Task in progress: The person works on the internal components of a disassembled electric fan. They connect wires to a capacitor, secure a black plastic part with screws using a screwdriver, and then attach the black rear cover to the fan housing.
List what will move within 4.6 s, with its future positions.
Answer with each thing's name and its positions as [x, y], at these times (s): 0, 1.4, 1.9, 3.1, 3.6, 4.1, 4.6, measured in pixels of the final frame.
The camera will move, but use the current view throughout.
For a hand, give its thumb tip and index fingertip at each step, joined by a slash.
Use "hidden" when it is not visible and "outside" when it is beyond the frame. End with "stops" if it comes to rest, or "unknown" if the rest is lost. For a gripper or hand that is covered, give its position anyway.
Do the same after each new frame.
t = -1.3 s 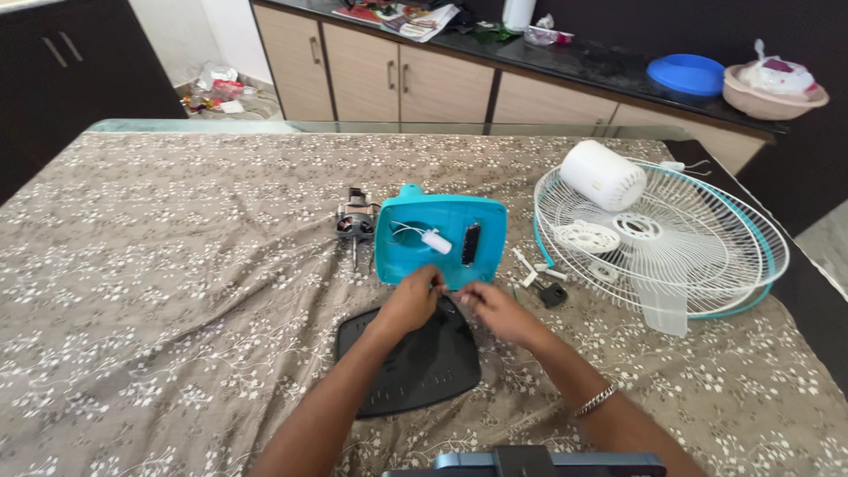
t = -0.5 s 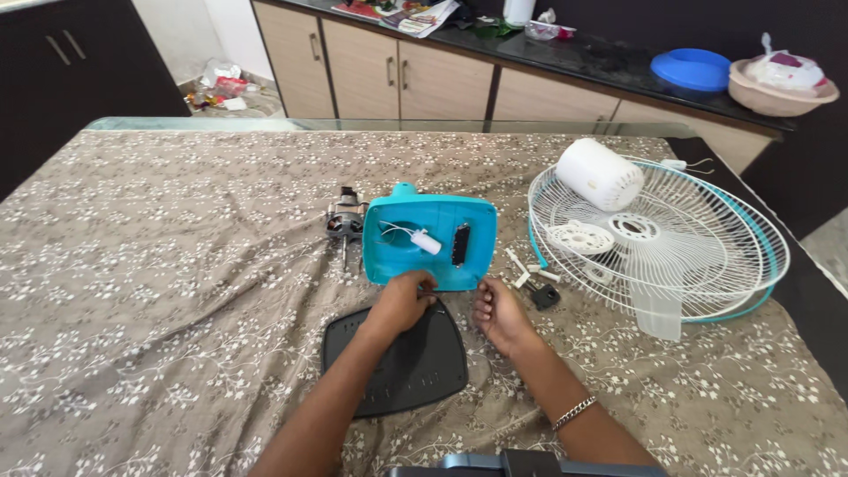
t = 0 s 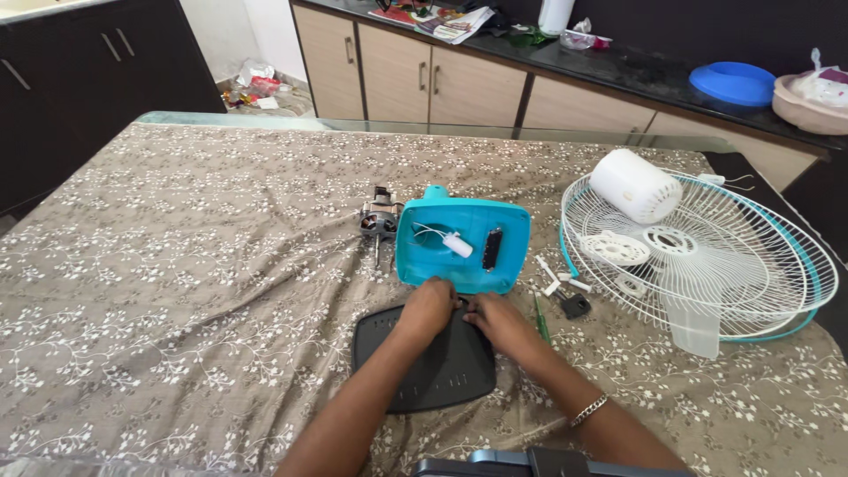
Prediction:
black plastic cover plate: [427, 358] [427, 358] [427, 358] [427, 358] [420, 353] [410, 359] [412, 261]
green-handled screwdriver: [541, 319] [541, 319] [541, 319] [541, 319] [541, 319] [535, 349] [540, 350]
left hand: [458, 304]/[449, 298] [472, 262]/[462, 254] [407, 251]/[396, 236] [378, 317]/[373, 304] [366, 310]/[376, 305] [361, 324]/[364, 316] [349, 247]/[353, 240]
right hand: [465, 318]/[472, 308] [548, 273]/[552, 295] [535, 304]/[551, 316] [539, 314]/[540, 305] [510, 313]/[516, 299] [525, 345]/[523, 331] [556, 268]/[501, 289]

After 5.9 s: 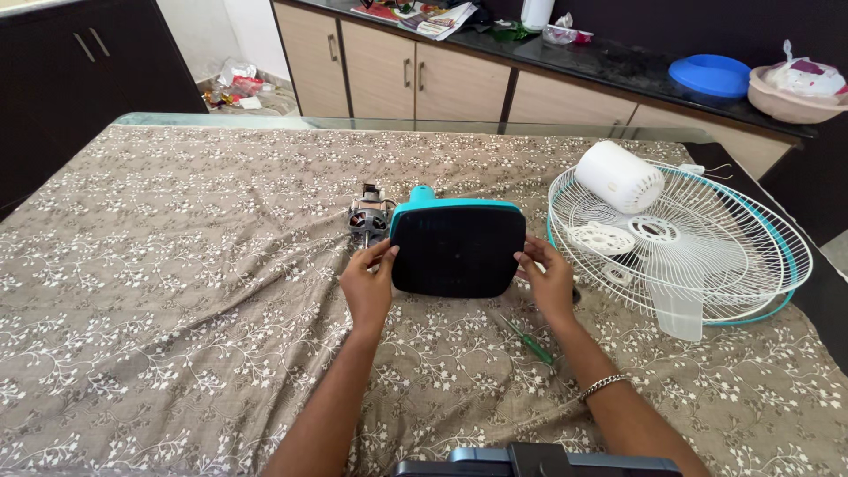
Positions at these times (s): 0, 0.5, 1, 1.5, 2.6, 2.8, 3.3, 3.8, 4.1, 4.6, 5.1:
teal fan base housing: [454, 205] [454, 205] [454, 205] [453, 206] [452, 204] [451, 203] [451, 207] [449, 208] [449, 204] [452, 201] [417, 205]
left hand: [395, 249]/[389, 241] [389, 248]/[384, 240] [388, 245]/[383, 236] [396, 251]/[395, 234] [398, 205]/[400, 207] [408, 210]/[405, 209] [423, 250]/[393, 222] [412, 297]/[397, 265] [413, 293]/[395, 261] [438, 224]/[413, 184] [511, 232]/[489, 205]
right hand: [519, 256]/[524, 238] [518, 252]/[522, 232] [512, 255]/[521, 232] [512, 240]/[507, 240] [486, 250]/[508, 232] [477, 281]/[505, 238] [481, 290]/[506, 241] [489, 293]/[498, 266] [492, 287]/[496, 264] [543, 289]/[538, 281] [546, 309]/[543, 301]

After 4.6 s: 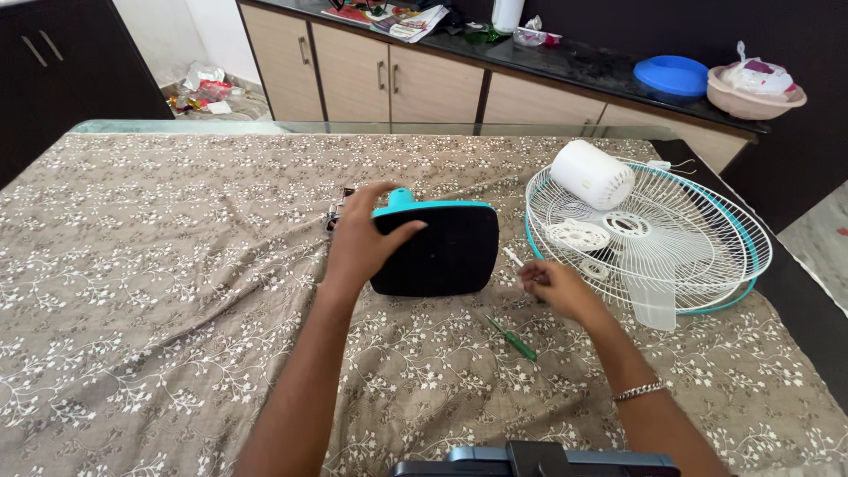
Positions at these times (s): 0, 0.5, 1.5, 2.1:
teal fan base housing: [432, 204] [396, 209] stops
small metal screw: hidden hidden [521, 257] [491, 230]
left hand: [418, 227]/[391, 189] [491, 232]/[468, 207] [489, 232]/[467, 203] [485, 230]/[472, 197]
right hand: [525, 287]/[519, 279] [529, 307]/[525, 299] [528, 261]/[520, 251] [495, 234]/[495, 230]

